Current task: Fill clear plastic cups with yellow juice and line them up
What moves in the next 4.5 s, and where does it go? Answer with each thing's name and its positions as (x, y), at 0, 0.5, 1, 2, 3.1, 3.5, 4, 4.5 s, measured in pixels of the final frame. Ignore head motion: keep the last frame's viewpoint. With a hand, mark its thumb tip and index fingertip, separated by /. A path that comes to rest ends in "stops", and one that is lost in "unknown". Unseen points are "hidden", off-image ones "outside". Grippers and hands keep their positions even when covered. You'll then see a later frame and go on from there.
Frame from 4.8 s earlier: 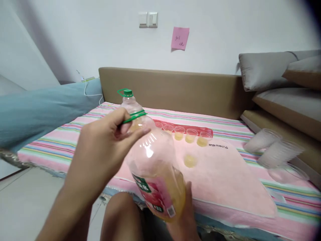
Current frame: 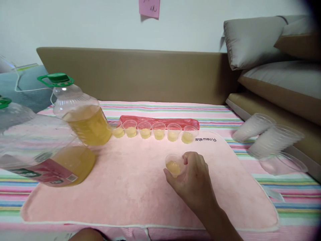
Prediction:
clear plastic cup of yellow juice: (175, 165) (177, 164) (206, 144) (203, 136) (203, 137) (203, 136) (202, 137) (203, 134)
right hand: (170, 168)/(183, 166) (175, 166)/(186, 163) (207, 140)/(225, 138) (203, 132)/(215, 134) (203, 135)/(214, 132) (203, 135)/(215, 132) (203, 136)/(214, 132) (225, 128)/(231, 133)

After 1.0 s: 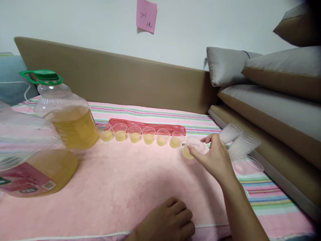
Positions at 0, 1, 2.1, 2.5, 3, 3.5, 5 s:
clear plastic cup of yellow juice: (191, 149) (189, 142) stops
left hand: (194, 236)/(187, 230) (195, 237)/(186, 230) (196, 240)/(188, 231) (195, 239)/(187, 231) (195, 239)/(188, 232) outside/(189, 234) outside/(205, 238)
right hand: (192, 146)/(206, 144) (189, 138)/(199, 140) (189, 141)/(199, 138) (189, 141)/(199, 138) (189, 142)/(198, 139) (207, 136)/(212, 140) (249, 163)/(273, 170)

